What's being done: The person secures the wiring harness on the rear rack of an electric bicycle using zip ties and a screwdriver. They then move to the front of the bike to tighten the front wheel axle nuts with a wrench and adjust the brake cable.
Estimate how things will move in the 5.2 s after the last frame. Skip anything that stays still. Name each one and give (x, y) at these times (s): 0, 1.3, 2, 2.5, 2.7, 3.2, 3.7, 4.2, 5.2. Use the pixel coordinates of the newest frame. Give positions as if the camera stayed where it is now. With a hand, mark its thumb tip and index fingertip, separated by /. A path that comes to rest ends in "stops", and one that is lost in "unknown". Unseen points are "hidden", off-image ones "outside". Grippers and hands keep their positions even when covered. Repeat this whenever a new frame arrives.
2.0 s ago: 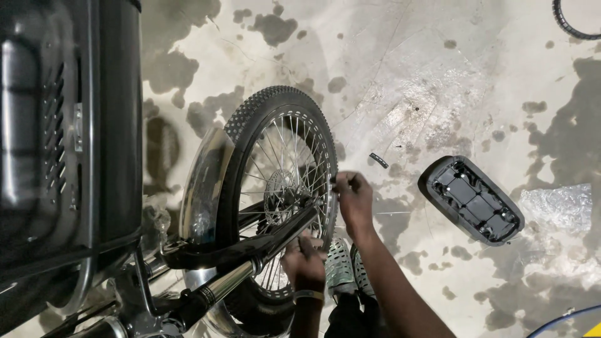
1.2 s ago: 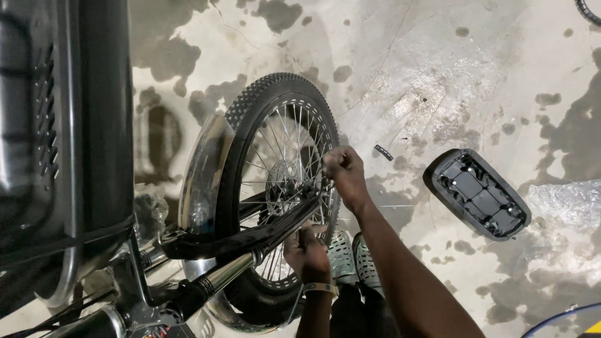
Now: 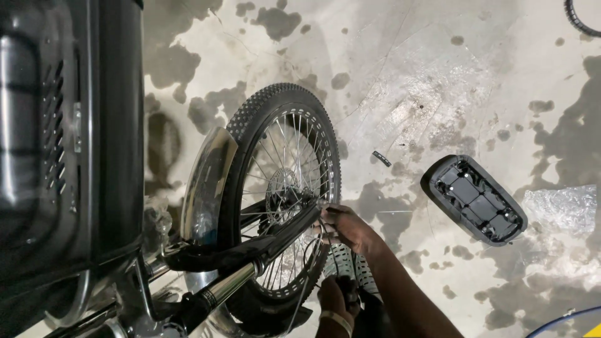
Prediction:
thin black cable: (329, 246) (291, 191) (300, 335) outside outside outside outside hidden outside
left hand: (327, 248)/(336, 255) (293, 242)/(293, 240) outside/(287, 301) outside outside outside unknown
right hand: (323, 211)/(317, 210) (281, 167)/(281, 154) (326, 324)/(319, 298) outside outside outside outside outside unknown

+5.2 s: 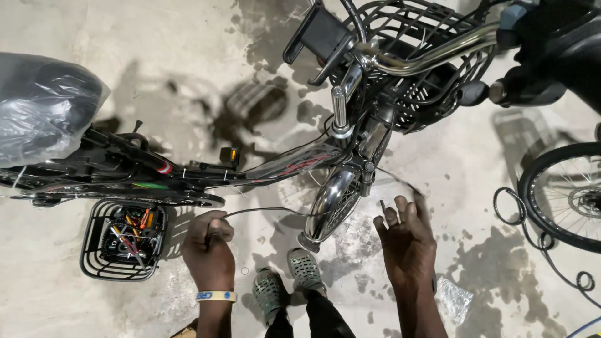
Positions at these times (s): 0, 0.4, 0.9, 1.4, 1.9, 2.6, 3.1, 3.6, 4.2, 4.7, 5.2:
thin black cable: (286, 210) (310, 231) (321, 233) (300, 214) (324, 224) (311, 234) (297, 240) (301, 218) (372, 157) (400, 178) (377, 163)
left hand: (214, 228)/(224, 217) (265, 234)/(272, 228) (286, 215)/(291, 213) (259, 212)/(262, 209) (240, 209)/(251, 210) (251, 222)/(254, 220) (305, 247)/(310, 239) (202, 195)/(208, 193) (280, 187)/(293, 191) (327, 206)/(326, 199) (358, 173)/(355, 168)
right hand: (409, 207)/(414, 193) (378, 200)/(373, 186) (309, 227)/(309, 229) (309, 220)/(308, 219) (337, 207)/(322, 212) (304, 229)/(299, 230) (295, 226)/(287, 221) (318, 235)/(322, 228) (428, 150)/(428, 145) (428, 177)/(427, 170) (379, 153)/(377, 157)

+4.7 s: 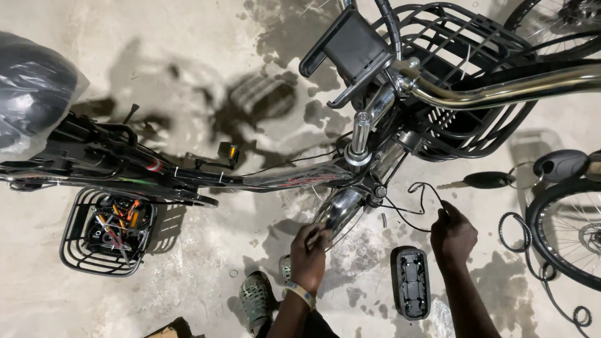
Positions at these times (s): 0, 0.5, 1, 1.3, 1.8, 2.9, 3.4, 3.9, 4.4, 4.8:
thin black cable: (411, 208) (387, 185) (386, 181) (389, 185) (287, 221) (70, 278) (36, 271) (57, 254) (98, 189) (110, 174)
left hand: (328, 232)/(327, 223) (363, 191)/(361, 184) (363, 190)/(358, 185) (341, 192)/(343, 193) (222, 282)/(212, 265) (12, 307)/(15, 317) outside outside/(15, 267) (19, 199)/(41, 199) (44, 196)/(65, 198)
right hand: (442, 209)/(442, 200) (392, 178)/(388, 182) (387, 186)/(386, 192) (390, 188)/(386, 179) (365, 226)/(362, 218) (25, 296)/(34, 298) outside/(8, 285) (52, 277)/(48, 279) (55, 257)/(54, 261) (54, 224)/(49, 226)

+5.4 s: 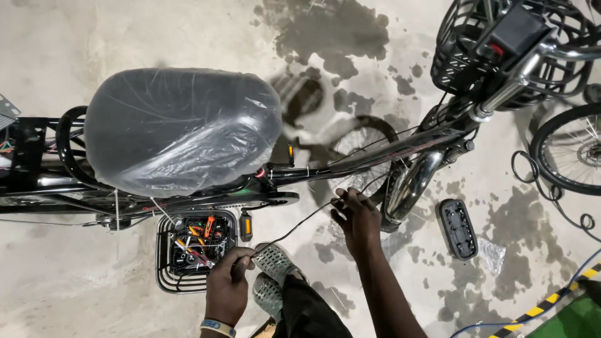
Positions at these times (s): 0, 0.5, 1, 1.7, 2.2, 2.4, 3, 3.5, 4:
thin black cable: (315, 212) (336, 245) (339, 255) (333, 234) (323, 228) (299, 235) hidden hidden hidden
black wire basket of tools: (196, 251) (196, 251) (196, 251) (196, 251) (196, 251) (196, 251) (196, 251) (186, 252) (187, 267)
left hand: (243, 257)/(254, 256) (256, 279)/(263, 276) (271, 264)/(277, 271) (286, 253)/(286, 248) (285, 270)/(284, 280) (249, 279)/(253, 281) (159, 296)/(160, 295) (187, 279)/(190, 283) (170, 294)/(171, 301)
right hand: (343, 196)/(347, 196) (354, 234)/(353, 232) (358, 231)/(355, 230) (361, 225)/(353, 218) (307, 234)/(296, 240) (284, 240)/(276, 245) (189, 269)/(195, 266) (155, 254)/(172, 222) (183, 254)/(202, 241)

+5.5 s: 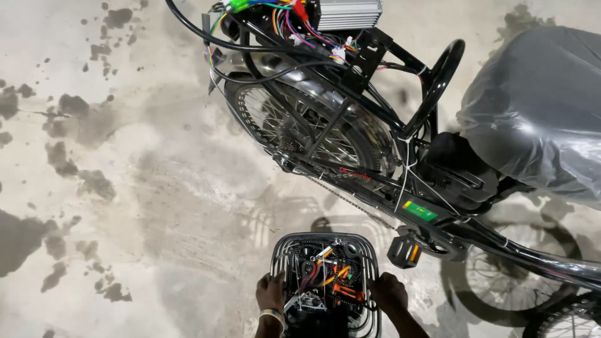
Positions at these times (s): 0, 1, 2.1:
black wire basket of tools: (324, 284) (279, 236) (214, 175)
left hand: (283, 272)/(275, 275) (258, 225)/(249, 226) (229, 52)/(236, 56)
right hand: (370, 281)/(378, 286) (309, 238)/(322, 244) (334, 100)/(344, 98)

